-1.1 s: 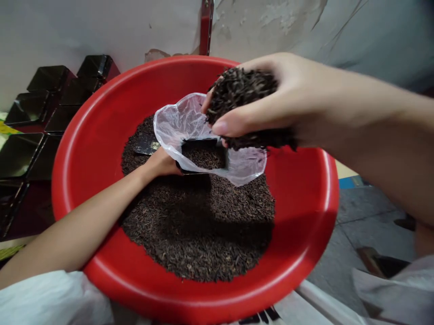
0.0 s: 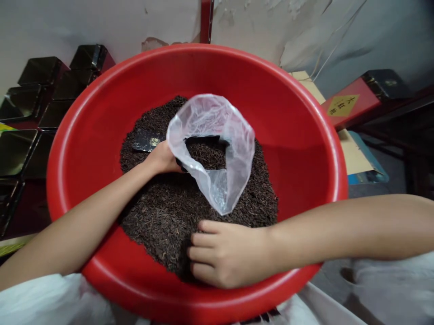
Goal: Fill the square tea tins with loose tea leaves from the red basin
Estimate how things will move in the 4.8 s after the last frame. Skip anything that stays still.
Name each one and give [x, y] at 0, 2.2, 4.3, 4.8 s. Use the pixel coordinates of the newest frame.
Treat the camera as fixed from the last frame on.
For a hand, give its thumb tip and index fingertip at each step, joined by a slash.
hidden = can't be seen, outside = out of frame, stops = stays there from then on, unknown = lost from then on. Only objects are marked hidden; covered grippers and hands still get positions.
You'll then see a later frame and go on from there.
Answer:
handful of tea leaves: hidden hidden [210, 214] [244, 228]
right hand: [198, 271]/[202, 264] [197, 124]/[201, 96] [190, 224]/[195, 216] [230, 280]/[210, 237]

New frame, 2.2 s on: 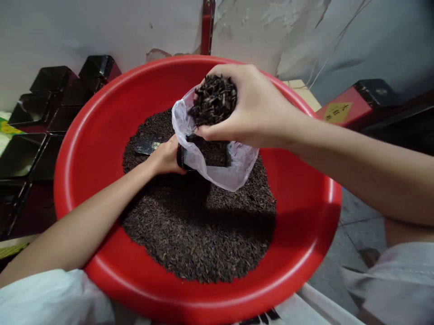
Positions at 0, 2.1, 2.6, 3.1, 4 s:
handful of tea leaves: hidden [209, 215] [239, 223] hidden hidden
right hand: [198, 129]/[202, 105] [191, 224]/[195, 217] [226, 268]/[209, 233] unknown

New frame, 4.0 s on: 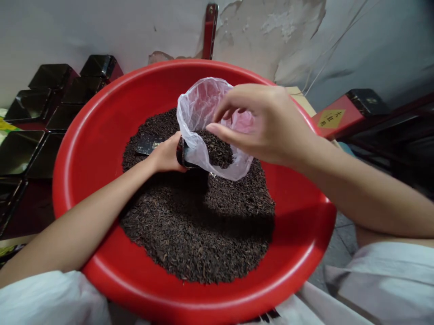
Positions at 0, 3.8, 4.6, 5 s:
clear plastic liner bag: [212, 128] [219, 134] [208, 120] [209, 132]
left hand: [188, 169]/[189, 141] [191, 169]/[190, 150] [193, 181]/[196, 149] [207, 166]/[196, 132]
right hand: [211, 127]/[217, 126] [268, 124]/[257, 111] [219, 164]/[209, 131] [214, 167]/[205, 137]

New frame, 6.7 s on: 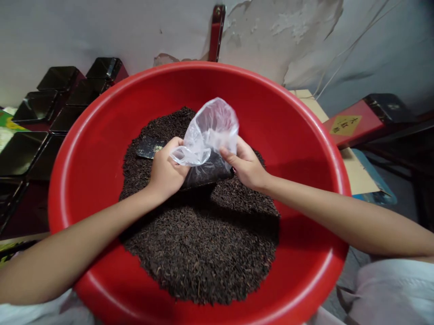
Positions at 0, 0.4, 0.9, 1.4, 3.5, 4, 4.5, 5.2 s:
red square tea tin: [205, 170] [211, 173] [206, 178] [210, 178] [212, 163] [211, 162] [213, 162] [228, 162]
clear plastic liner bag: [209, 137] [220, 150] [212, 163] [205, 170] [211, 158] [209, 157] [211, 155] hidden
black tin lid with gold emblem: [151, 149] [151, 149] [151, 149] [151, 149] [151, 149] [160, 162] [155, 147] [238, 145]
left hand: [191, 159]/[188, 156] [205, 176]/[206, 150] [207, 164]/[202, 148] [206, 163]/[191, 167] [159, 160]/[164, 137] [162, 164]/[152, 143] [164, 150]/[141, 125] [243, 169]/[226, 104]
right hand: [219, 151]/[214, 150] [211, 150]/[215, 162] [211, 170]/[207, 176] [205, 171]/[207, 157] [227, 132]/[223, 133] [225, 128]/[208, 144] [230, 124]/[217, 135] [241, 174]/[234, 99]

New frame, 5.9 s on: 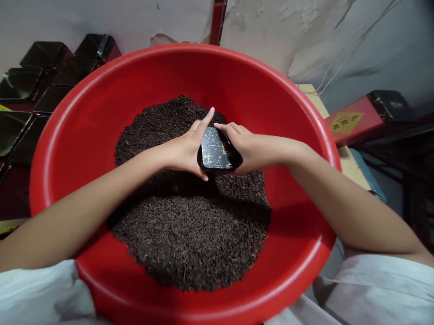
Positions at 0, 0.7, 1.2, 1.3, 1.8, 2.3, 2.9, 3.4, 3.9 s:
red square tea tin: [218, 160] [210, 159] [212, 160] [214, 158] [220, 160] [198, 153] [209, 154] [364, 102] [431, 170]
black tin lid with gold emblem: [218, 149] [213, 147] [212, 147] [215, 146] [224, 151] [198, 131] [210, 140] hidden outside
left hand: [208, 183]/[217, 111] [197, 177]/[202, 138] [213, 133]/[211, 135] [213, 132]/[212, 136] [217, 175]/[220, 126] [188, 152]/[194, 108] [196, 163]/[202, 113] unknown
right hand: [230, 173]/[210, 125] [218, 178]/[211, 121] [207, 170]/[206, 125] [216, 131]/[218, 111] [226, 120]/[215, 138] [218, 130]/[207, 124] [207, 170]/[215, 127] unknown

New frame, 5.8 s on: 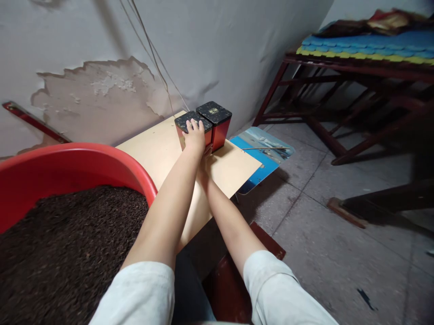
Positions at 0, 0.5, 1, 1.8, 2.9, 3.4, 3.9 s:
red square tea tin: [193, 138] [194, 139] [175, 163] hidden [7, 274] stops
black tin lid with gold emblem: [192, 122] [192, 122] [157, 152] hidden outside stops
left hand: [200, 139]/[199, 121] [198, 138]/[199, 122] [178, 171]/[185, 169] unknown

